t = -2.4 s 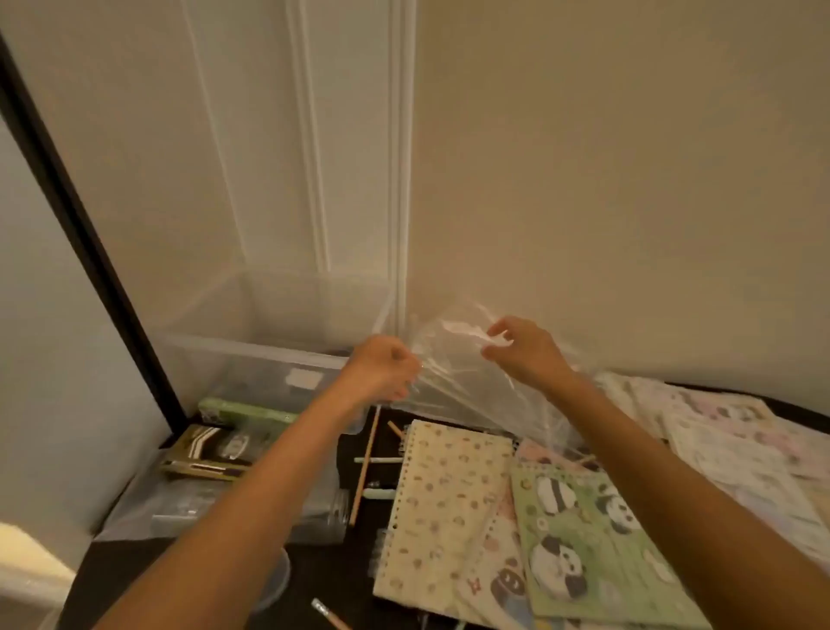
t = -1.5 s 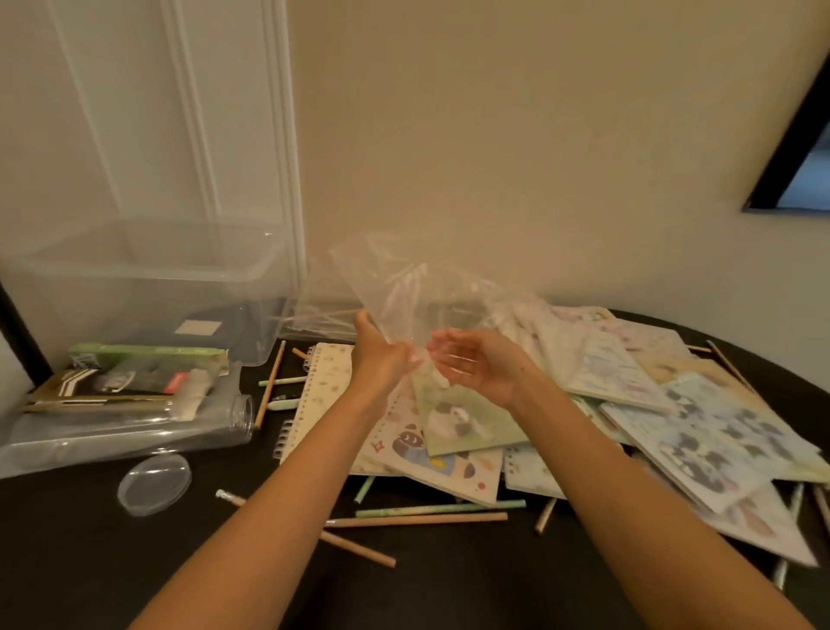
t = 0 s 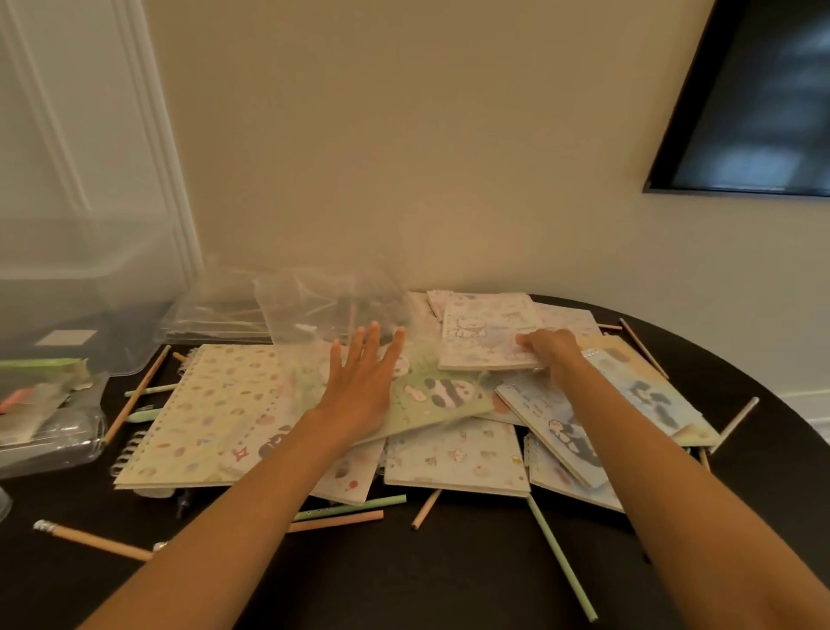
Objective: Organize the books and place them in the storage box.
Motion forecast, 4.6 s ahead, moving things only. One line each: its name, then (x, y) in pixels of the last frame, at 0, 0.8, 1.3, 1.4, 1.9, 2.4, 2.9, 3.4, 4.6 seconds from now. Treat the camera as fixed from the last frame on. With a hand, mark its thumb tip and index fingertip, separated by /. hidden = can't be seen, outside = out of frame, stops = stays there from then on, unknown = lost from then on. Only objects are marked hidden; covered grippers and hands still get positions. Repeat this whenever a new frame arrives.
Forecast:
clear plastic bag: (357, 344) (257, 361) (257, 361) (257, 361) (330, 367) (326, 386) (285, 390) (298, 403) (246, 398)
white pastel cartoon notebook: (490, 334) (447, 291) (414, 360) (431, 349) (465, 418) (441, 358) (392, 367) (387, 329) (293, 352)
left hand: (364, 378)/(398, 317) (398, 319)/(387, 307) (301, 337)/(323, 343) (307, 326)/(336, 344) (318, 397)/(319, 381) (331, 366)/(338, 376) (337, 394)/(337, 402) (369, 360)/(354, 382) (262, 403)/(248, 382)
right hand: (514, 341)/(530, 349) (438, 344)/(447, 315) (484, 384)/(476, 374) (506, 376)/(505, 353) (531, 423)/(539, 396) (474, 386)/(499, 370) (437, 384)/(435, 393) (405, 380)/(383, 372) (439, 352)/(434, 359)

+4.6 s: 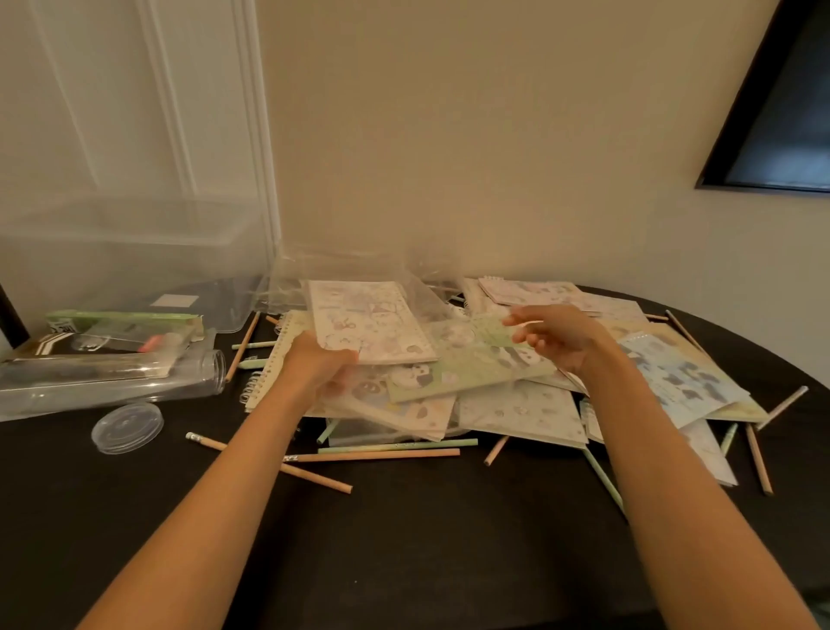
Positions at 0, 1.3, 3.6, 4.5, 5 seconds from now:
clear plastic bag: (376, 331) (405, 331) (389, 335) (372, 333) (372, 333)
white pastel cartoon notebook: (367, 321) (386, 321) hidden hidden hidden
green panda notebook: (469, 357) (588, 292) (366, 321) (373, 329) (373, 329)
pink panda notebook: (534, 294) (534, 294) (534, 294) (534, 294) (542, 277)
left hand: (356, 354)/(341, 338) (442, 347)/(446, 310) (450, 321)/(445, 350) (486, 270)/(483, 288) (494, 289)/(480, 285)
right hand: (509, 318)/(505, 324) (625, 334)/(633, 321) (421, 371)/(422, 378) (548, 299)/(545, 305) (573, 304)/(587, 304)

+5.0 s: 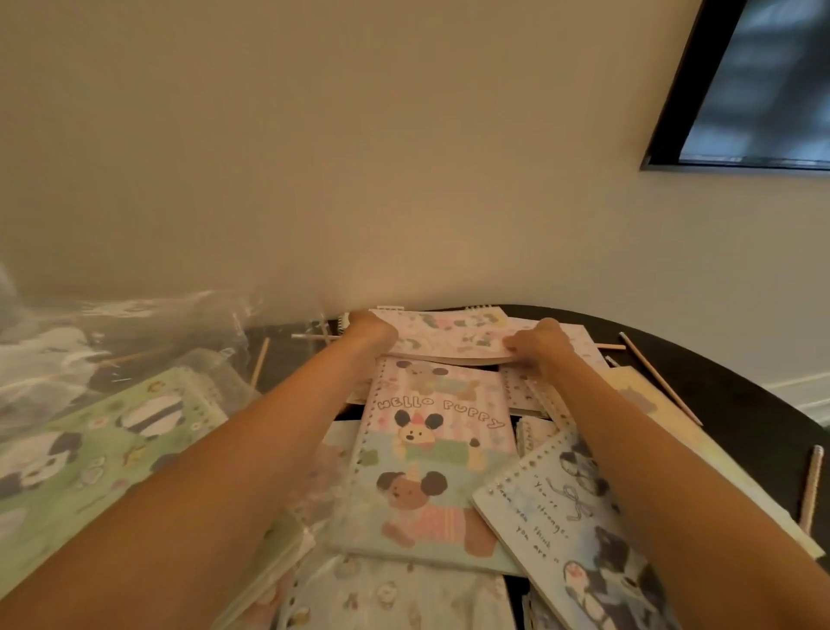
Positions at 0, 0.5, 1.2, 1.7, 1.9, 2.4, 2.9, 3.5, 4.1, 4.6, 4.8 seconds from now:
clear plastic bag: (143, 455) (143, 455) (166, 501) (169, 499) (144, 495) (150, 501) (152, 512) (152, 523) (135, 547) stops
pink panda notebook: (444, 334) (441, 281) outside outside outside outside (32, 612) (64, 539) (76, 525) stops
blue notebook with black cats: (597, 533) (597, 533) (597, 533) (597, 533) (597, 533) (597, 533) (597, 533) (597, 533) (635, 538) (621, 485) (617, 462)
left hand: (386, 337)/(369, 328) (362, 311)/(337, 283) (37, 549)/(85, 422) outside outside outside (164, 578)/(208, 485) (207, 603)/outside (556, 543)/(501, 491) (584, 530)/(552, 495) (584, 517)/(590, 476)
right hand: (504, 342)/(521, 340) (513, 313)/(514, 309) (558, 558)/(565, 581) outside outside/(540, 620) outside/(341, 591) outside/(209, 599) outside (719, 516)/(767, 489) (683, 502)/(728, 470) (701, 490)/(738, 463)

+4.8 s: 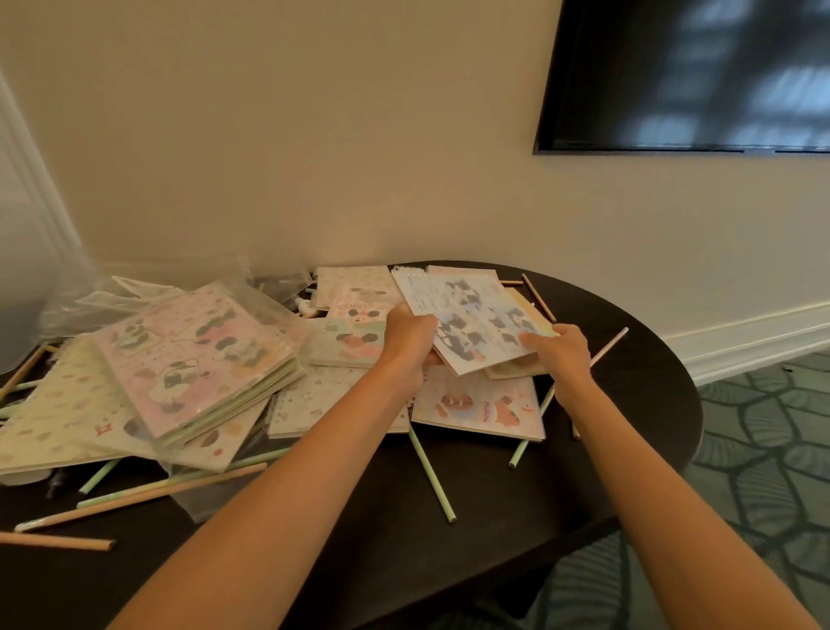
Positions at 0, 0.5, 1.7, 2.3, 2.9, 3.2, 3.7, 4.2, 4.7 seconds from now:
clear plastic bag: (207, 364) (207, 364) (196, 351) (203, 354) (200, 328) (200, 326) (216, 351) (220, 370) (226, 365)
blue notebook with black cats: (469, 318) (318, 319) (294, 415) (192, 399) (116, 337) (134, 324) (154, 342) (170, 355) (181, 355)
left hand: (431, 324)/(436, 307) (261, 286)/(281, 297) (153, 393)/(171, 388) (163, 417)/(181, 412) (229, 297)/(241, 301) (235, 300)/(251, 318) (240, 361)/(256, 372) (190, 438)/(217, 429) (156, 489)/(181, 460)
right hand: (520, 334)/(551, 326) (430, 300)/(419, 297) (402, 376)/(407, 341) (275, 400)/(287, 373) (229, 344)/(234, 319) (225, 337)/(243, 319) (219, 383)/(212, 426) (378, 351)/(297, 327) (370, 405)/(326, 389)

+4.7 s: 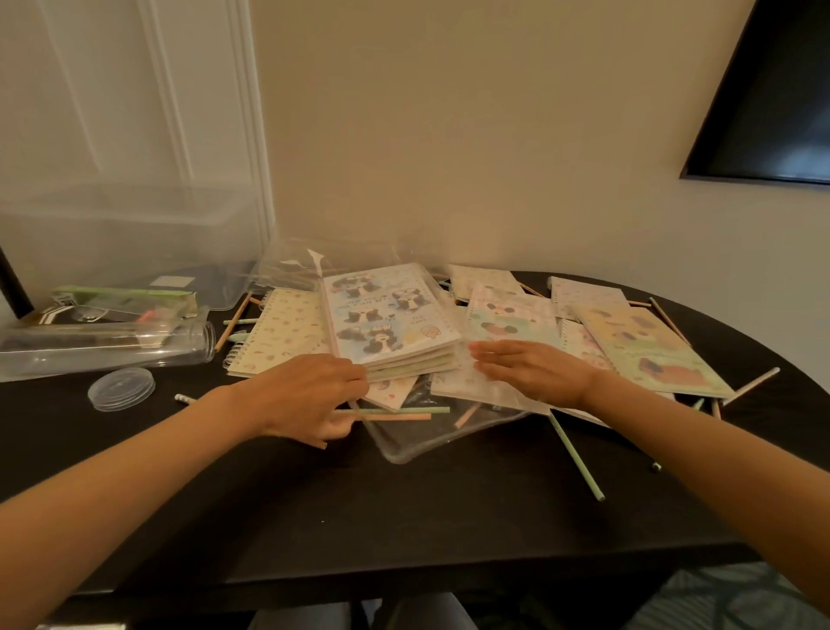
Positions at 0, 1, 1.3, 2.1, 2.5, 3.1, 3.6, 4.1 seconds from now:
clear plastic bag: (396, 331) (392, 319) (396, 311) (405, 308) (418, 282) (360, 185) (292, 129) (185, 171)
blue notebook with black cats: (388, 313) (388, 307) (393, 299) (399, 295) (413, 269) (357, 175) (285, 115) (179, 155)
left hand: (366, 410)/(372, 397) (330, 342)/(337, 345) (334, 325)/(339, 320) (361, 304)/(372, 306) (366, 281)/(382, 282) (327, 181)/(331, 199) (245, 123)/(215, 82) (139, 169)/(173, 133)
right hand: (511, 388)/(477, 366) (469, 314)/(477, 312) (471, 317)/(471, 306) (477, 322)/(492, 312) (499, 303)/(496, 290) (398, 208)/(401, 209) (334, 117)/(338, 117) (218, 136)/(228, 147)

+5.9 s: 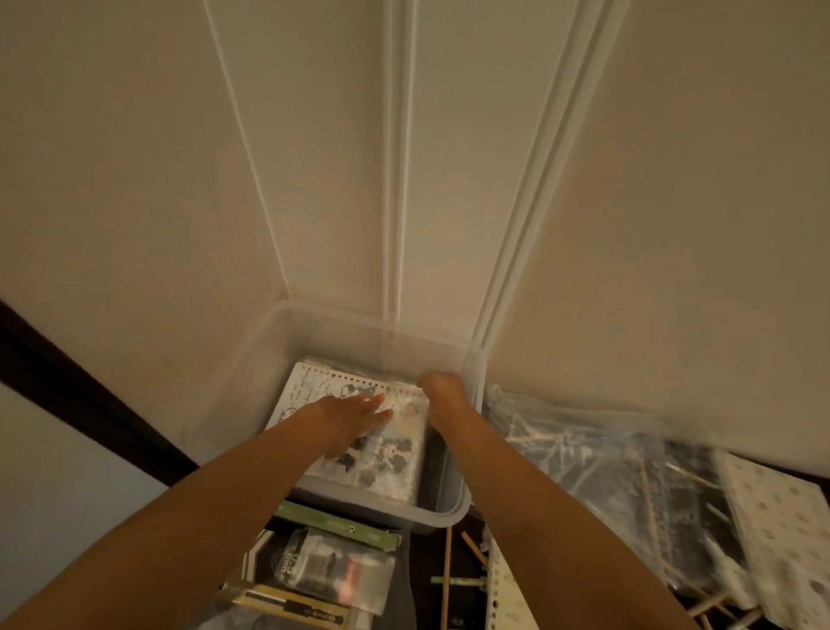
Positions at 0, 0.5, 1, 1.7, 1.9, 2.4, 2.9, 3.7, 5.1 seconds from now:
clear plastic bag: (357, 431) (335, 424) stops
blue notebook with black cats: (357, 431) (331, 416) stops
clear plastic bag: (577, 474) (577, 474) (587, 493) (566, 500) (580, 510) (656, 607) outside outside (633, 617)
left hand: (338, 448)/(389, 402) (482, 385)/(469, 317) (588, 553)/(528, 496) (597, 612)/(568, 551) (612, 605)/(569, 542) outside/(592, 607) outside outside outside
right hand: (423, 384)/(425, 384) (562, 390)/(553, 382) (687, 537)/(700, 525) (643, 562)/(647, 537) (660, 562)/(661, 579) outside outside outside outside

